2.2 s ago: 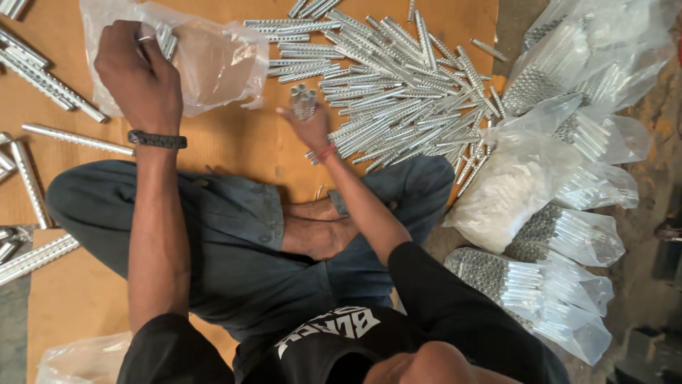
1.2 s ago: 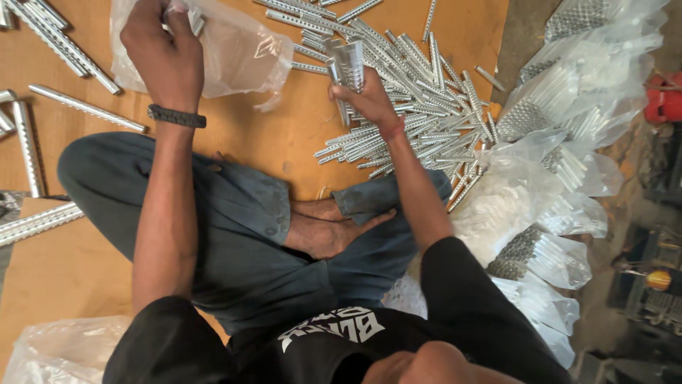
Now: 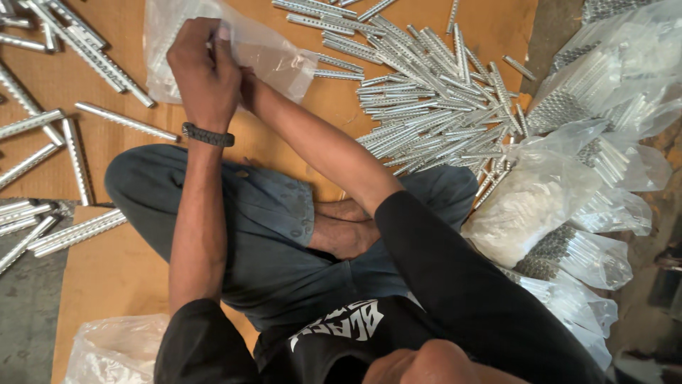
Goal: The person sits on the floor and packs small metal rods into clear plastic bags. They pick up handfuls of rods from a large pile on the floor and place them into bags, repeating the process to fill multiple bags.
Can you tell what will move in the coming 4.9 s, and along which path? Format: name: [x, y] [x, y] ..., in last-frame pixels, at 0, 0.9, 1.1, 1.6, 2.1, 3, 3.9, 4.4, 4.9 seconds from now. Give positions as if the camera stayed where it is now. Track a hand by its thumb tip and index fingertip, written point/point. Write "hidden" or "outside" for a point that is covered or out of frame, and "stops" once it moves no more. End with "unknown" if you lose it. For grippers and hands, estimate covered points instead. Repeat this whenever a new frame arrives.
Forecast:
bunch of small metal rods: hidden [330, 19] [346, 46] [353, 13] [349, 95] [315, 78] hidden hidden hidden
bunch of small metal rods: hidden hidden hidden hidden hidden hidden [324, 9] [321, 33] [359, 52]
left hand: [223, 31]/[225, 32] [216, 19]/[219, 21] [217, 18]/[221, 23] [216, 17]/[218, 20] [219, 26]/[225, 26] [236, 57]/[227, 28] [226, 62]/[226, 36] stops
right hand: [174, 49]/[156, 36] [342, 27]/[341, 12] [344, 57]/[345, 37] [352, 20]/[350, 3] [324, 94]/[332, 90] [307, 99]/[308, 74] [270, 78]/[266, 83] [306, 16]/outside [345, 64]/[346, 51]

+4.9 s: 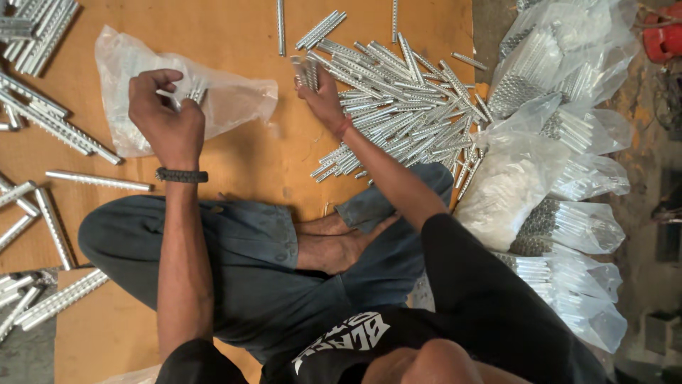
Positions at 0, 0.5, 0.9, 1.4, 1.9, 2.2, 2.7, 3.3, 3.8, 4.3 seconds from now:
clear plastic bag: [183, 98] [186, 93] [183, 90] [184, 89] [187, 93] [188, 96] [165, 94] [192, 95] [198, 95] [190, 96]
bunch of small metal rods: [307, 75] [321, 63] [310, 4] [248, 12] [314, 105] [313, 103] [227, 107] hidden hidden hidden
left hand: [181, 104]/[177, 82] [181, 102]/[178, 80] [183, 100]/[180, 75] [186, 98]/[183, 74] [185, 99]/[180, 77] [177, 99]/[174, 78] [194, 106]/[185, 75] [208, 121]/[199, 94] [198, 122]/[196, 96] [199, 122]/[197, 99]
right hand: [298, 88]/[296, 76] [301, 57]/[303, 68] [289, 13]/[309, 11] [238, 23]/[254, 24] [285, 96]/[294, 91] [284, 106]/[294, 101] [190, 101]/[192, 105] [190, 121]/[182, 96] [339, 120]/[330, 86] [357, 119]/[352, 109]

